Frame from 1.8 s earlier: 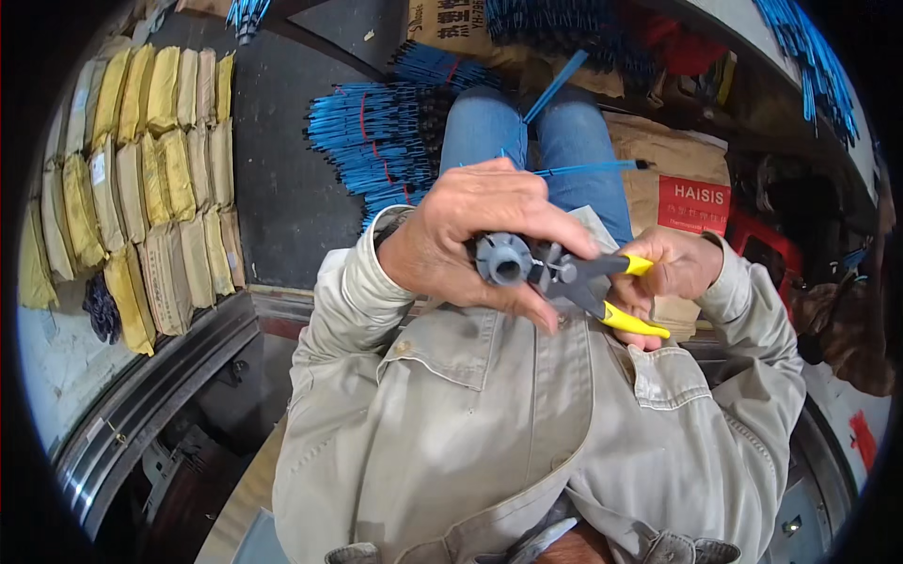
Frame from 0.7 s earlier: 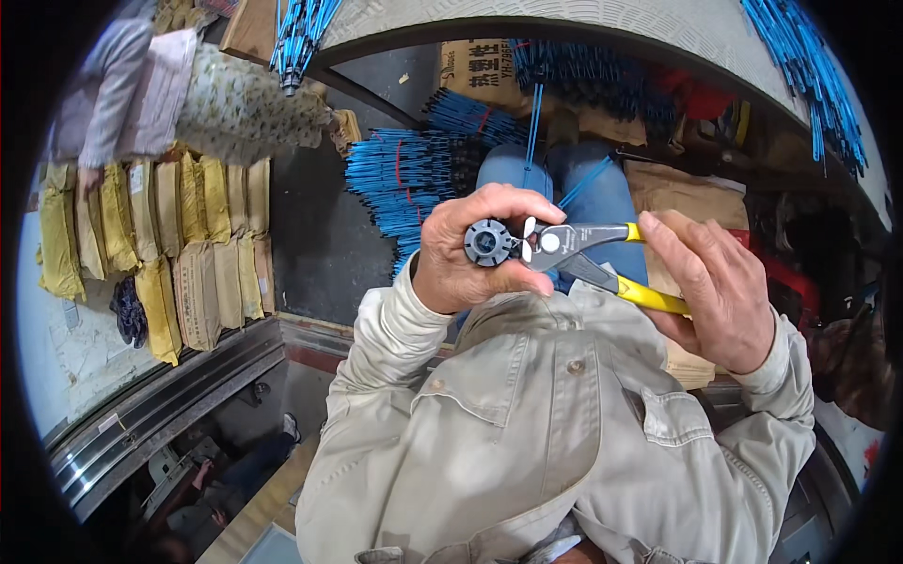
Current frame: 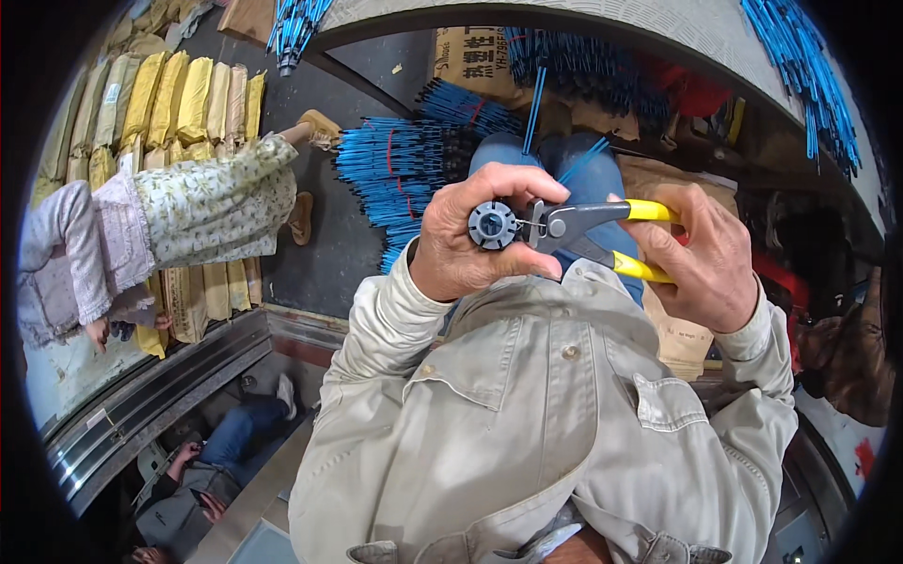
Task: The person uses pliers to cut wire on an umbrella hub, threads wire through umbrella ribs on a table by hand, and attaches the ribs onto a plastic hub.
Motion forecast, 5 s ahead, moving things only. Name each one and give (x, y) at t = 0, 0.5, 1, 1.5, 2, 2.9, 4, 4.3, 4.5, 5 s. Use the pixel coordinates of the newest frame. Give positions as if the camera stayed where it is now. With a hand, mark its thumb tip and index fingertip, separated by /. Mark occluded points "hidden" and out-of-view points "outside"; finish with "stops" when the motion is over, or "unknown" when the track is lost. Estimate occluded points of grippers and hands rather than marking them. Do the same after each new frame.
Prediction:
yellow-handled cutting pliers: (595, 233) (564, 225) (588, 330) (637, 325) (646, 330) outside outside outside outside outside
blue umbrella rib assembly with gray hub: (492, 226) (450, 254) (513, 343) (580, 350) (581, 343) outside outside outside outside outside
left hand: (559, 290)/(555, 196) (519, 311)/(506, 202) (555, 383)/(568, 320) (616, 379)/(630, 322) (603, 389)/(624, 311) outside outside unknown
right hand: (648, 272)/(632, 230) (617, 204)/(588, 184) (629, 303)/(622, 298) (659, 310)/(656, 304) (673, 349)/(678, 330) outside outside outside outside outside

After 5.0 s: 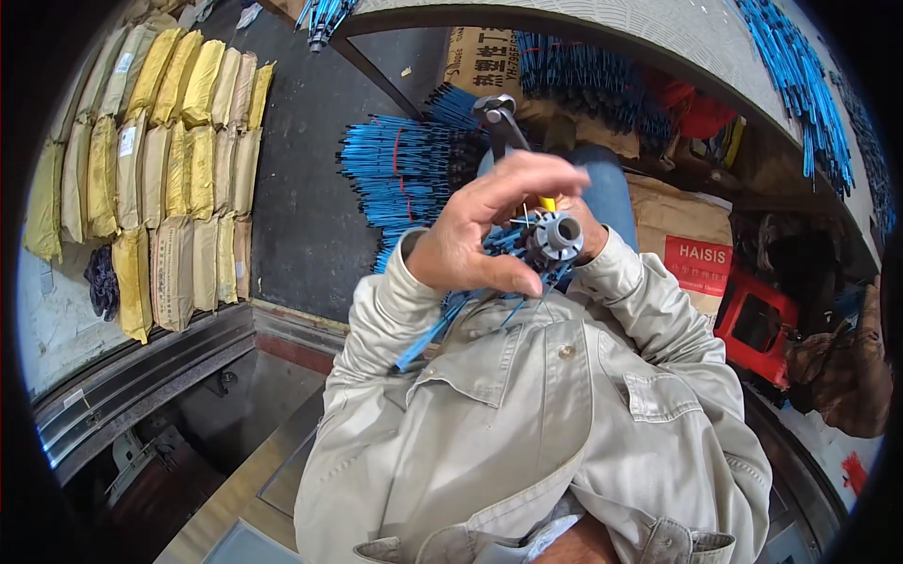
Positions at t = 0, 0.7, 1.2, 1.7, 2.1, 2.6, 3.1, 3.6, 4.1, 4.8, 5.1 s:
yellow-handled cutting pliers: (512, 148) (686, 19) (703, 48) stops
blue umbrella rib assembly with gray hub: (543, 248) (479, 170) (495, 171) (520, 168) (535, 174) (525, 167) (545, 232) (525, 232) (542, 230) (548, 215) (537, 179)
left hand: (540, 305)/(573, 183) (448, 150)/(480, 112) (441, 155)/(488, 127) (475, 157)/(507, 128) (520, 167)/(524, 127) (564, 174)/(524, 130) (537, 287)/(556, 136) (567, 262)/(563, 226) (588, 229)/(579, 207) (583, 229)/(576, 200) (576, 190)/(565, 169)
right hand: (522, 214)/(502, 207) (687, 35)/(700, 29) (511, 162)/(516, 141) (520, 164)/(529, 157) (530, 166)/(544, 160) (534, 209)/(541, 138) (579, 229)/(517, 195) (585, 200)/(548, 175) (567, 227)/(533, 208) (584, 195)/(588, 177) (583, 207)/(581, 193)

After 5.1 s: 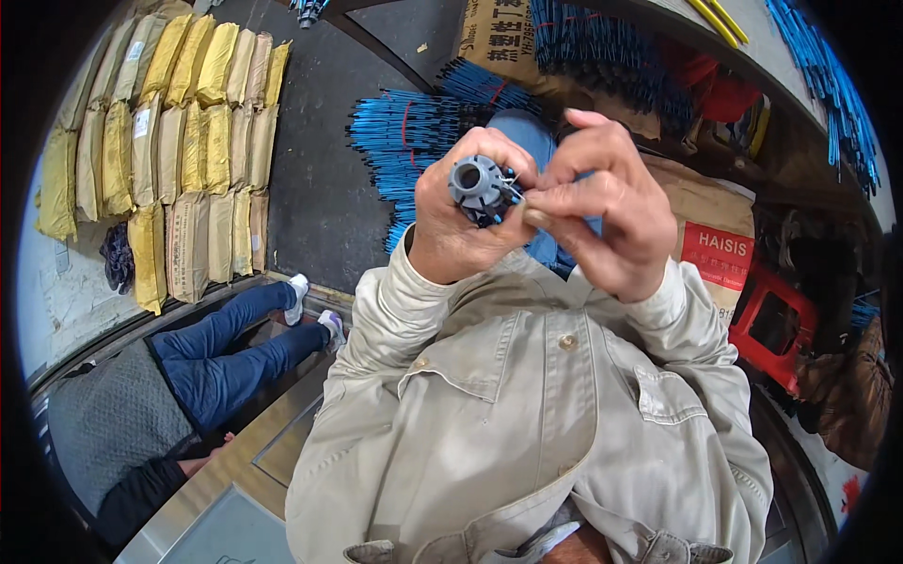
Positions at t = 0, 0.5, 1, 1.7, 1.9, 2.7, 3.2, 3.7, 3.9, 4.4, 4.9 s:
yellow-handled cutting pliers: (715, 17) outside (649, 45) (597, 124) (588, 132) (581, 206) (586, 185) (613, 149) (600, 133) (612, 110) (583, 155)
blue umbrella rib assembly with gray hub: (487, 193) (483, 151) (459, 174) (462, 157) (455, 155) (447, 177) (437, 145) (462, 103) (455, 104) (466, 117) (463, 139)
left hand: (539, 201)/(524, 177) (528, 158)/(513, 141) (519, 188)/(493, 171) (524, 172)/(496, 149) (514, 167)/(488, 143) (495, 282)/(521, 157) (500, 230)/(524, 134) (523, 184)/(537, 85) (525, 193)/(535, 82) (552, 194)/(529, 78) (549, 192)/(517, 111)
right hand: (540, 231)/(537, 215) outside (648, 74)/(649, 44) (592, 94)/(574, 86) (596, 107)/(568, 96) (662, 259)/(587, 216) (682, 206)/(605, 212) (708, 229)/(643, 160) (697, 214)/(644, 111) (683, 139)/(644, 83) (597, 197)/(617, 163)

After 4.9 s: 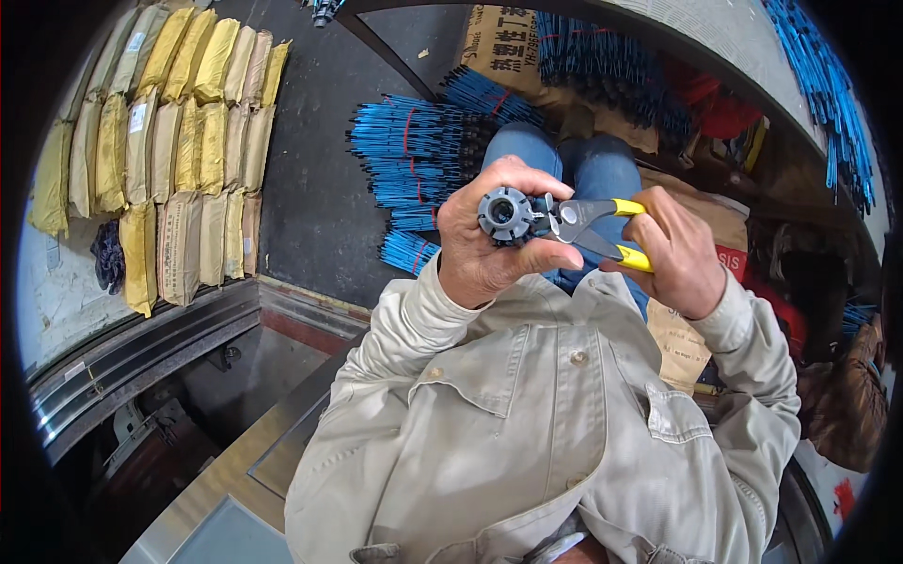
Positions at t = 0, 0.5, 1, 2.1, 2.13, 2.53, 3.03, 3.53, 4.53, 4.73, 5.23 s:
yellow-handled cutting pliers: (610, 230) (635, 246) (589, 262) (684, 261) (685, 261) (672, 249) (676, 44) (701, 60) stops
blue umbrella rib assembly with gray hub: (508, 216) (511, 239) (499, 246) (552, 274) (555, 274) (558, 264) (440, 215) (497, 199) (537, 249) (547, 254) (595, 273)
left hand: (582, 276)/(561, 194) (560, 316)/(562, 222) (545, 324)/(542, 225) (555, 349)/(599, 244) (556, 349)/(600, 247) (578, 340)/(605, 243) (350, 200)/(393, 111) (340, 180)/(373, 145) (487, 221)/(508, 182) (499, 225)/(526, 183) (582, 306)/(577, 216)
right hand: (615, 264)/(638, 236) (667, 308)/(681, 266) (611, 291)/(612, 260) (725, 301)/(708, 263) (727, 302)/(711, 264) (723, 290)/(703, 253) (694, 82)/(687, 38) (563, 175)/(546, 98) (571, 239)/(561, 219) (574, 233)/(566, 219) (611, 256)/(612, 252)

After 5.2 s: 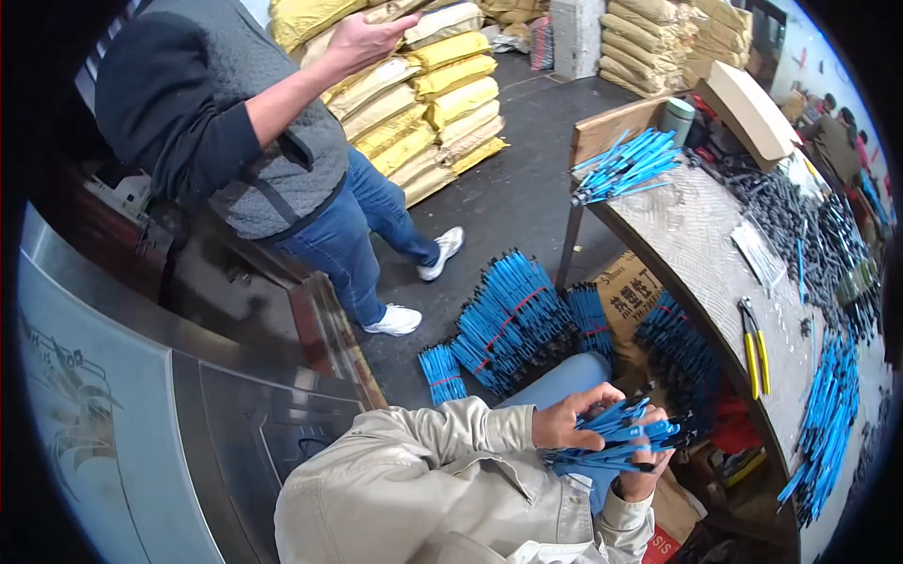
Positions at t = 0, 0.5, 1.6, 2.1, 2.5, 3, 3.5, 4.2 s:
blue umbrella rib assembly with gray hub: (615, 439) (608, 471) (576, 485) (583, 486) (582, 491) (576, 489) (581, 484) (598, 470)
left hand: (600, 449)/(623, 403) (592, 476)/(610, 446) (576, 474)/(570, 473) (591, 473)/(577, 474) (592, 476)/(580, 475) (578, 477)/(578, 470) (587, 469)/(576, 464) (592, 465)/(588, 458)
right hand: (634, 431)/(634, 431) (613, 470)/(616, 470) (583, 480)/(587, 483) (586, 490)/(589, 490) (574, 499)/(586, 493) (576, 494)/(578, 495) (585, 488)/(584, 490) (618, 472)/(612, 472)

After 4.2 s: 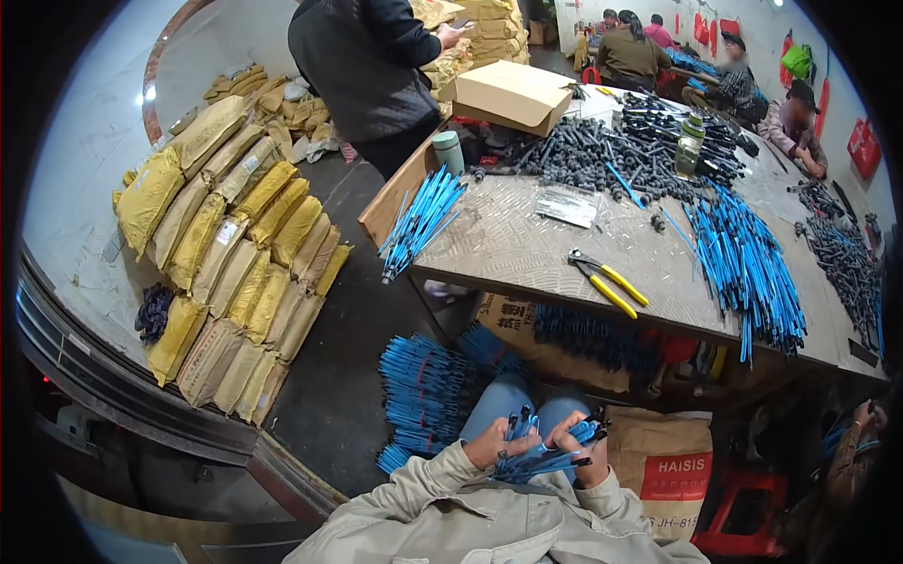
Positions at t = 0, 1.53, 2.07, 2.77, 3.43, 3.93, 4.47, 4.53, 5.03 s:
blue umbrella rib assembly with gray hub: (545, 446) (505, 438) (506, 448) (504, 445) (495, 415) (497, 410) (501, 405) (500, 407) (506, 424)
small gray plastic hub piece: hidden hidden hidden hidden hidden hidden (655, 171) (652, 168) (637, 252)
left hand: (537, 446)/(533, 443) (505, 434)/(515, 420) (494, 449)/(505, 431) (488, 452)/(505, 433) (478, 420)/(489, 402) (483, 413)/(496, 401) (483, 408)/(498, 397) (485, 409)/(499, 399) (490, 426)/(503, 412)
right hand: (559, 436)/(557, 439) (519, 425)/(528, 394) (720, 358)/(756, 342) (847, 470)/(860, 415) (663, 234)/(663, 235) (644, 193)/(641, 181) (655, 180)/(654, 169) (651, 174)/(651, 165) (649, 248)/(658, 244)

